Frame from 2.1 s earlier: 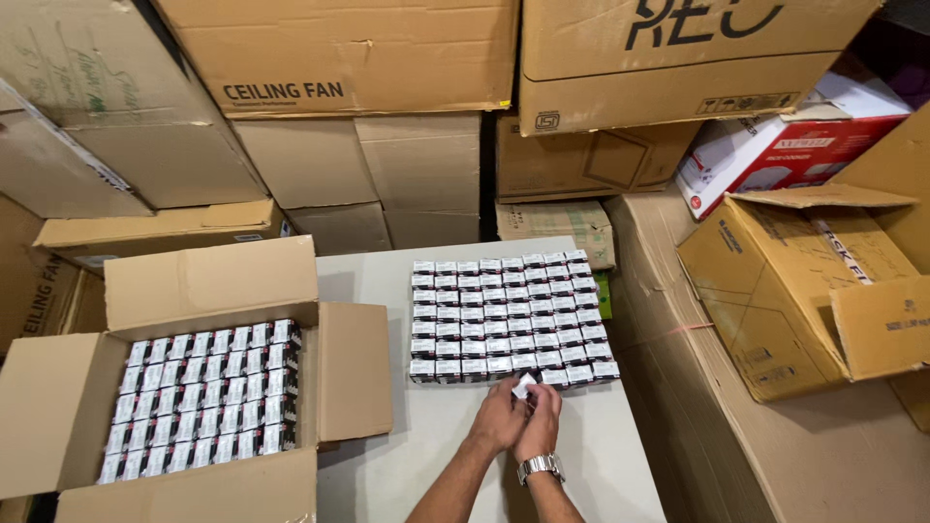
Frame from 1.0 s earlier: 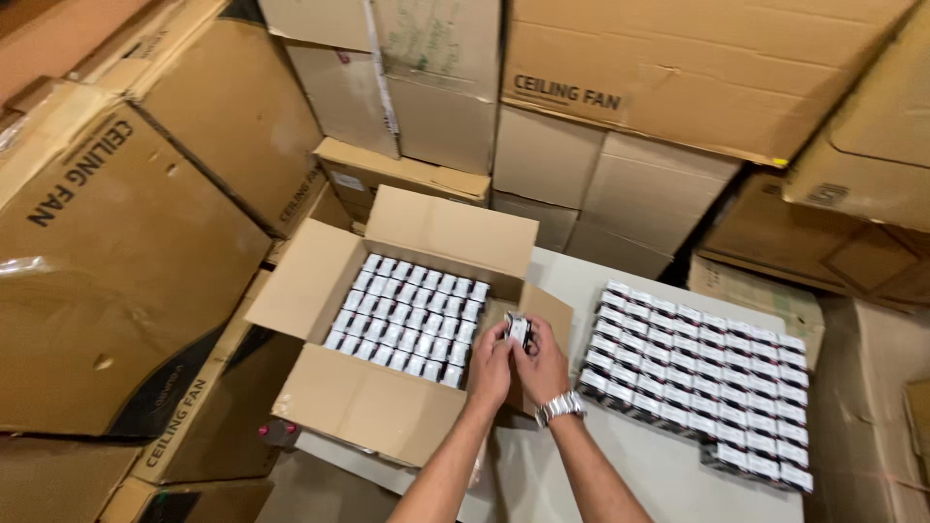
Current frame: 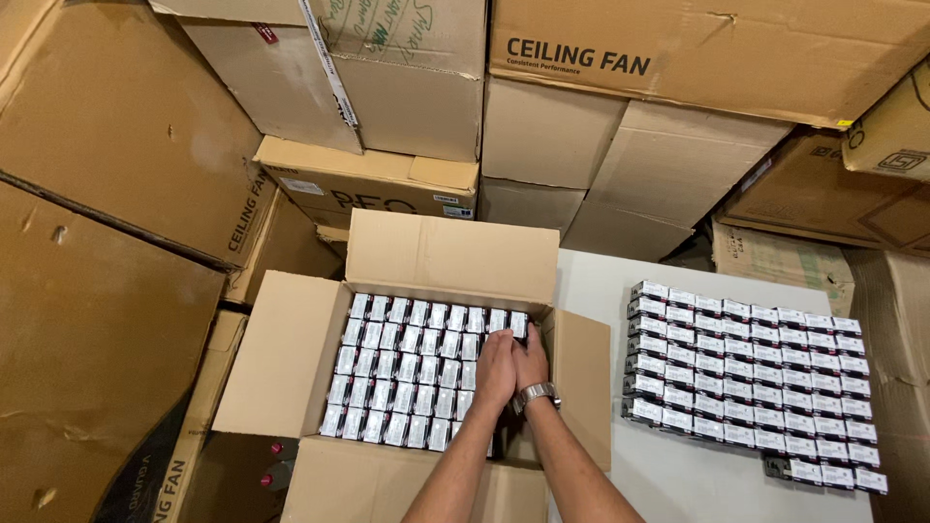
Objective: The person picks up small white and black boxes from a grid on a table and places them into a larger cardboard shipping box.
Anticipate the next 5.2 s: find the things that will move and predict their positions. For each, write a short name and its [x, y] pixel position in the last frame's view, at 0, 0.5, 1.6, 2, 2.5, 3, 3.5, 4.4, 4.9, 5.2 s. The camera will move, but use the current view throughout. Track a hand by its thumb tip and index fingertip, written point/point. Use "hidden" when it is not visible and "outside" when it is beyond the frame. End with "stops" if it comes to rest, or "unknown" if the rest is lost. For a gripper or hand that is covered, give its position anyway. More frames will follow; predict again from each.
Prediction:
small white and black box: [804, 472] [804, 472] [791, 461] [797, 493] [743, 496] [560, 391] [514, 342] [501, 342] stops
left hand: [509, 333]/[517, 332] [524, 383]/[527, 374] [825, 492]/[812, 460] [849, 520]/[829, 495] outside/[777, 508] [587, 441]/[571, 403] [511, 349]/[518, 351] [520, 370]/[526, 362] [770, 469]/[766, 450] [852, 497]/[846, 477]
right hand: [514, 337]/[530, 322] [519, 380]/[531, 359] [790, 481]/[814, 469] [805, 513]/[829, 492] outside/[780, 500] [587, 429]/[587, 395] [511, 354]/[518, 322] [525, 362]/[535, 331] [733, 448]/[751, 421] [820, 486]/[847, 471]

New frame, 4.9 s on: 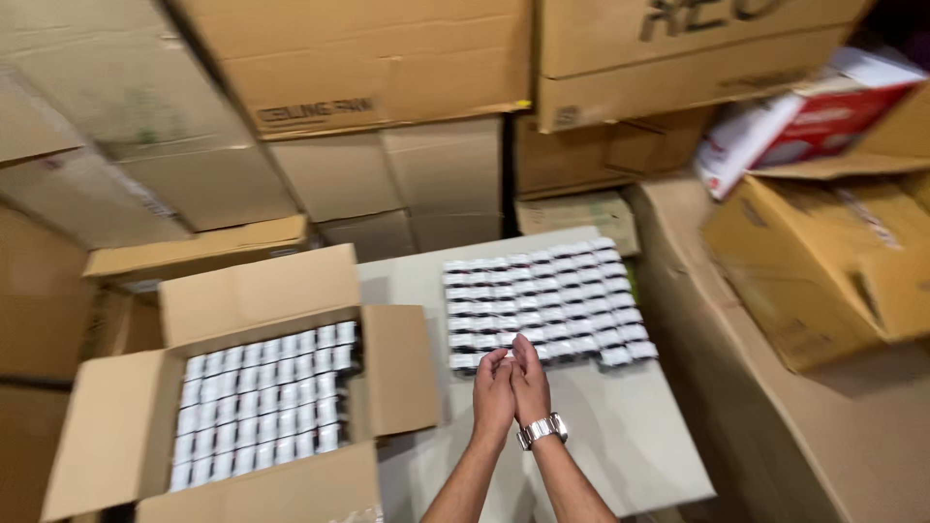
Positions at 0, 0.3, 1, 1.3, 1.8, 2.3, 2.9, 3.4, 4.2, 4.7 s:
small white and black box: [615, 356] [615, 356] [611, 360] [609, 367] [605, 378] [544, 377] [330, 377] [337, 377] [342, 381] [345, 383]
left hand: [504, 365]/[509, 353] [605, 369]/[605, 357] [632, 373]/[612, 346] [622, 382]/[609, 351] [614, 392]/[609, 371] [543, 400]/[534, 370] [320, 392]/[316, 376] [307, 387]/[324, 384] [331, 378]/[330, 363] [507, 351]/[497, 329]
right hand: [522, 368]/[532, 342] [606, 374]/[622, 355] [626, 359]/[649, 352] [629, 359]/[655, 351] [617, 380]/[621, 378] [547, 391]/[555, 372] [322, 385]/[326, 359] [329, 382]/[342, 372] [319, 380]/[327, 370] [523, 338]/[529, 312]

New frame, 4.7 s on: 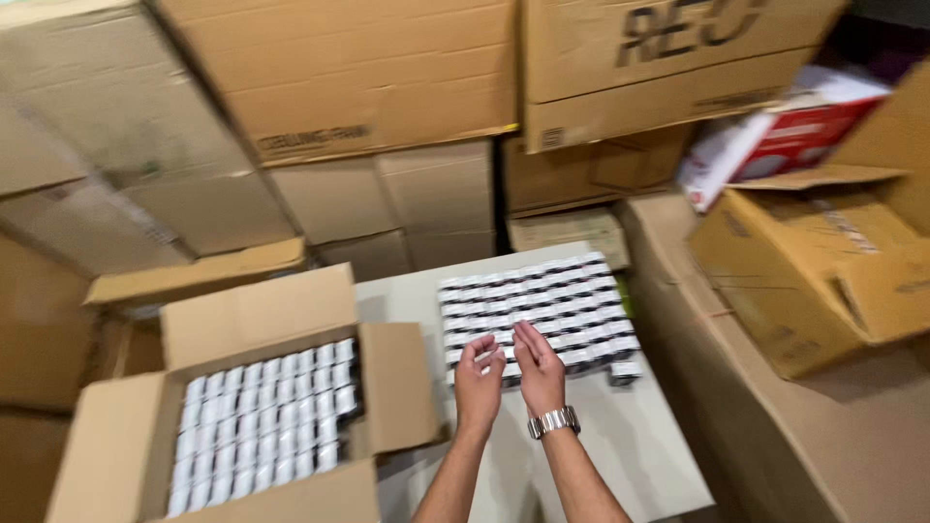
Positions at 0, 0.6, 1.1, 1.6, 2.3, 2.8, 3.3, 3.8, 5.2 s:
small white and black box: [625, 372] [621, 370] [554, 396] [368, 414] [333, 427] [333, 430] [353, 430] stops
small white and black box: [461, 378] [461, 378] [461, 378] [461, 378] [461, 378] [461, 378] [461, 378] [470, 370] [340, 409]
left hand: [502, 358]/[492, 338] [626, 376]/[611, 355] [557, 408]/[550, 385] [366, 450]/[352, 415] [312, 446]/[312, 432] [333, 433]/[335, 417] [398, 415]/[404, 396] [454, 373]/[465, 357] [325, 413]/[330, 399]
right hand: [516, 345]/[521, 320] [628, 378]/[642, 356] [565, 399]/[563, 379] [366, 428]/[362, 404] [319, 415]/[338, 413] [278, 415]/[299, 427] [385, 391]/[381, 379] [471, 388]/[477, 364] [334, 411]/[329, 394]

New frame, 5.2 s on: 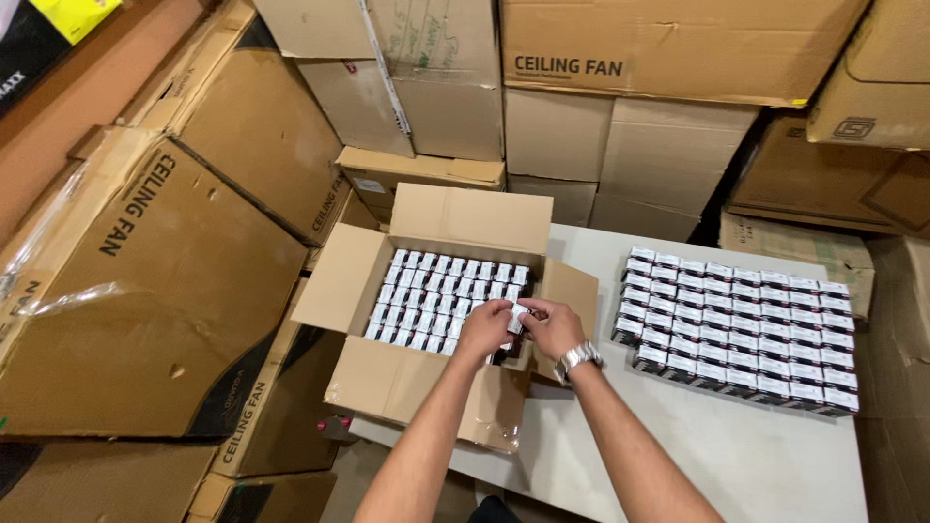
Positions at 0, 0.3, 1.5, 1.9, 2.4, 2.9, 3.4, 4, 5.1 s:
small white and black box: [517, 318] [510, 337] hidden [501, 369] stops
small white and black box: [651, 356] [651, 356] [651, 356] [653, 363] [656, 373] [646, 390] [577, 330] [520, 293] [525, 280]
left hand: [510, 315]/[514, 306] [504, 336]/[506, 335] [523, 330]/[522, 335] [641, 343]/[652, 334] [671, 399]/[673, 362] [649, 394]/[649, 375] [576, 348]/[578, 317] [525, 294]/[516, 277] [533, 288]/[526, 287]
right hand: [520, 316]/[519, 300] [508, 334]/[508, 326] [533, 340]/[532, 321] [657, 352]/[661, 325] [661, 401]/[681, 376] [654, 401]/[662, 387] [583, 346]/[587, 337] [531, 300]/[518, 278] [502, 269]/[527, 268]

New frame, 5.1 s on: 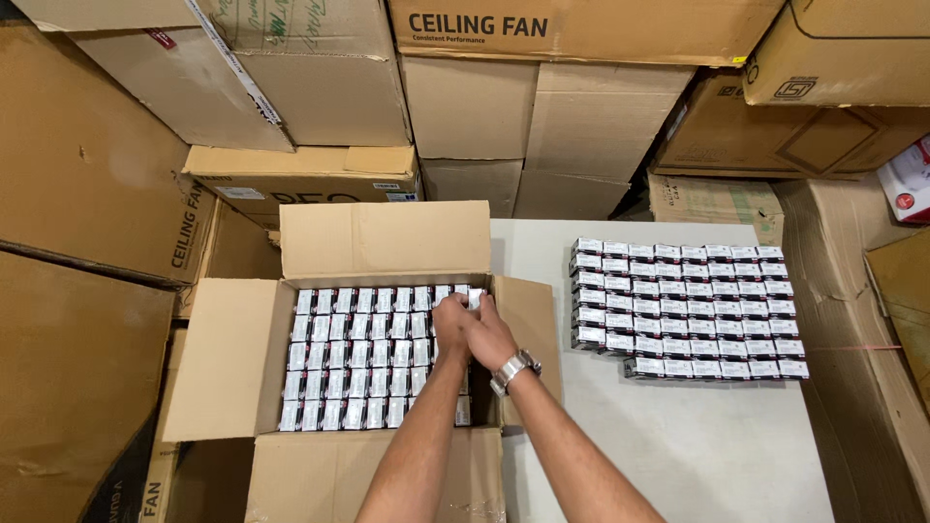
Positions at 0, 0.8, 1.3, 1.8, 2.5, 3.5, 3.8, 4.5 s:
small white and black box: [650, 366] [650, 366] [650, 366] [645, 368] [649, 394] [464, 345] [468, 324] [479, 320]
left hand: [486, 309]/[477, 305] [485, 297]/[472, 304] [509, 298]/[506, 296] [668, 380]/[686, 375] [676, 425]/[676, 401] [471, 371]/[459, 343] [472, 340]/[464, 319] [480, 326]/[469, 314]
right hand: [456, 315]/[481, 296] [465, 322]/[476, 304] [504, 316]/[516, 293] [659, 379]/[660, 356] [676, 429]/[680, 407] [474, 400]/[483, 356] [467, 373]/[479, 332] [472, 354]/[488, 325]

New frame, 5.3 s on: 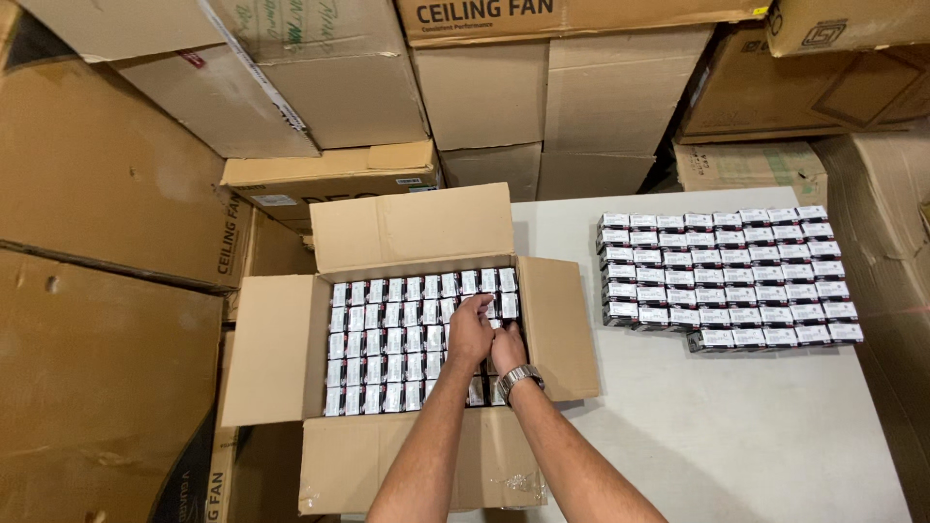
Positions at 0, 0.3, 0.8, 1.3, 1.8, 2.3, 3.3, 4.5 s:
small white and black box: [716, 338] [716, 338] [716, 338] [722, 351] [722, 379] [566, 347] [503, 333] [535, 353]
left hand: [481, 317]/[492, 300] [498, 334]/[510, 312] [692, 367]/[703, 347] [756, 376]/[755, 346] [737, 389]/[737, 369] [566, 365]/[562, 344] [499, 345]/[497, 334] [655, 342]/[652, 326]
right hand: [497, 328]/[510, 320] [520, 344]/[520, 325] [704, 380]/[710, 353] [742, 373]/[748, 355] [742, 393]/[748, 369] [586, 363]/[575, 342] [499, 326]/[497, 326] [677, 340]/[667, 313]

